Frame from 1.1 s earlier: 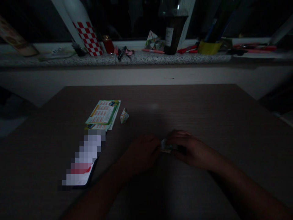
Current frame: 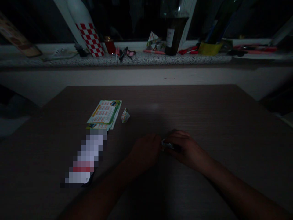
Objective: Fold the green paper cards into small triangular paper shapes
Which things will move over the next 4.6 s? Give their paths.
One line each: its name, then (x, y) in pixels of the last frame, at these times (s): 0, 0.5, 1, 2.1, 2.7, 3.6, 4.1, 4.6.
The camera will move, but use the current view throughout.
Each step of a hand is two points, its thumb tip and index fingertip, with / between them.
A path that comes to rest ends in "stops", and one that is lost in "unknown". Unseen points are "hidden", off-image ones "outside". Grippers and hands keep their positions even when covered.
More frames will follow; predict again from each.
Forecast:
left hand: (160, 146)/(159, 146) (159, 145)/(159, 146) (168, 150)/(160, 145) (164, 152)/(163, 144) (165, 151)/(163, 143) (164, 143)/(159, 137) (165, 145)/(164, 143) (161, 146)/(164, 142)
right hand: (166, 150)/(163, 146) (169, 151)/(165, 147) (176, 152)/(166, 146) (174, 152)/(165, 143) (170, 152)/(164, 142) (172, 143)/(170, 137) (172, 144)/(170, 138) (178, 142)/(176, 143)

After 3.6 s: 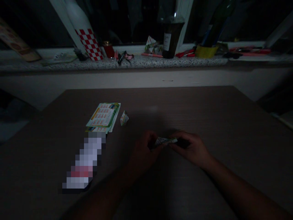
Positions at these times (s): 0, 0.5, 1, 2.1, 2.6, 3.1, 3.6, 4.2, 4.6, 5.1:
left hand: (163, 145)/(158, 139) (164, 147)/(163, 146) (160, 148)/(162, 145) (163, 148)/(166, 150) (160, 144)/(159, 141) (162, 145)/(162, 144) stops
right hand: (171, 145)/(169, 140) (171, 146)/(169, 141) (176, 144)/(174, 145) (176, 138)/(175, 135) (177, 144)/(174, 142) (174, 145)/(170, 140) (173, 146)/(172, 146) (174, 147)/(174, 150) (174, 148)/(173, 150) (176, 147)/(176, 141)

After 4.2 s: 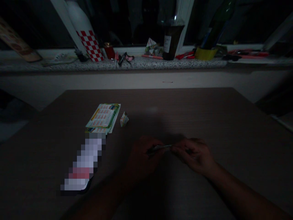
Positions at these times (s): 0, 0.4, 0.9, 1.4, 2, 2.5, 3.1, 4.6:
green and white folded paper card: (163, 147) (163, 147) (165, 145) (164, 147) (163, 140) (166, 137) (167, 145) (168, 147)
left hand: (163, 150)/(163, 148) (163, 150)/(163, 148) (162, 149)/(162, 147) (163, 150)/(163, 148) (162, 145)/(160, 134) (159, 142)/(159, 140) (166, 151)/(169, 147) (165, 151)/(166, 149)
right hand: (174, 149)/(174, 152) (174, 149)/(173, 151) (176, 148)/(176, 143) (174, 150)/(174, 149) (177, 144)/(178, 148) (177, 141)/(176, 142) (172, 150)/(170, 149) (173, 152)/(171, 152)

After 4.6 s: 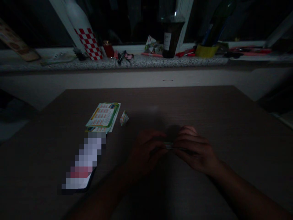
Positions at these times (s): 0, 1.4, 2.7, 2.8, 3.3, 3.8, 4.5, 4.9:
green and white folded paper card: (168, 145) (169, 143) (169, 132) (169, 133) (168, 132) (168, 131) (163, 146) (159, 154)
left hand: (166, 150)/(166, 148) (164, 147)/(166, 146) (154, 139)/(156, 136) (154, 139)/(156, 136) (153, 137)/(154, 135) (155, 137)/(148, 130) (167, 149)/(165, 152) (168, 150)/(165, 151)
right hand: (173, 151)/(172, 151) (174, 148)/(173, 147) (181, 137)/(182, 134) (181, 137)/(182, 136) (179, 137)/(182, 136) (179, 135)/(185, 130) (169, 150)/(170, 143) (170, 153)/(166, 150)

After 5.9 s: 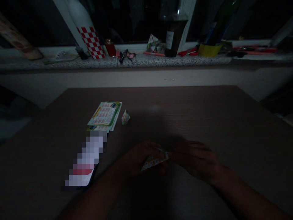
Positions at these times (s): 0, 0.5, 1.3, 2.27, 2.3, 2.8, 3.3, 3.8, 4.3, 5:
green and white folded paper card: (157, 158) (157, 149) (159, 153) (161, 158) (161, 158) (161, 155) (164, 135) (166, 144) (169, 158) (164, 171)
left hand: (167, 156)/(167, 156) (168, 153)/(167, 155) (170, 157)/(170, 160) (169, 160)/(167, 161) (168, 160)/(167, 160) (168, 157)/(167, 158) (161, 137)/(160, 136) (162, 138)/(161, 144) (167, 146)/(167, 149) (171, 155)/(168, 161)
right hand: (177, 161)/(169, 160) (177, 160)/(169, 160) (172, 157)/(173, 163) (170, 159)/(179, 168) (170, 159)/(178, 168) (170, 158)/(173, 164) (176, 141)/(177, 149) (169, 151)/(175, 155) (172, 147)/(171, 151) (171, 157)/(171, 163)

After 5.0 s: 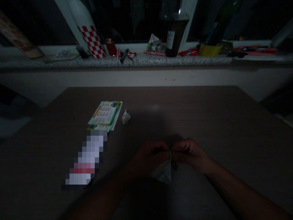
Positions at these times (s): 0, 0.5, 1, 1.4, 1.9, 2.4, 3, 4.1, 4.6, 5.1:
green and white folded paper card: (164, 170) (164, 170) (168, 169) (169, 171) (167, 171) (168, 175) (168, 161) (166, 144) (170, 149) (174, 149)
left hand: (172, 154)/(168, 160) (170, 156)/(168, 162) (170, 159)/(169, 164) (171, 161)/(171, 163) (170, 157)/(170, 161) (173, 161)/(169, 166) (168, 149)/(168, 153) (163, 141)/(164, 134) (171, 153)/(175, 145) (165, 141)/(165, 137)
right hand: (171, 157)/(172, 163) (169, 159)/(172, 162) (173, 160)/(179, 164) (177, 160)/(182, 164) (174, 158)/(176, 161) (177, 158)/(181, 166) (174, 154)/(175, 152) (168, 149)/(165, 139) (174, 145)/(170, 133) (174, 148)/(169, 142)

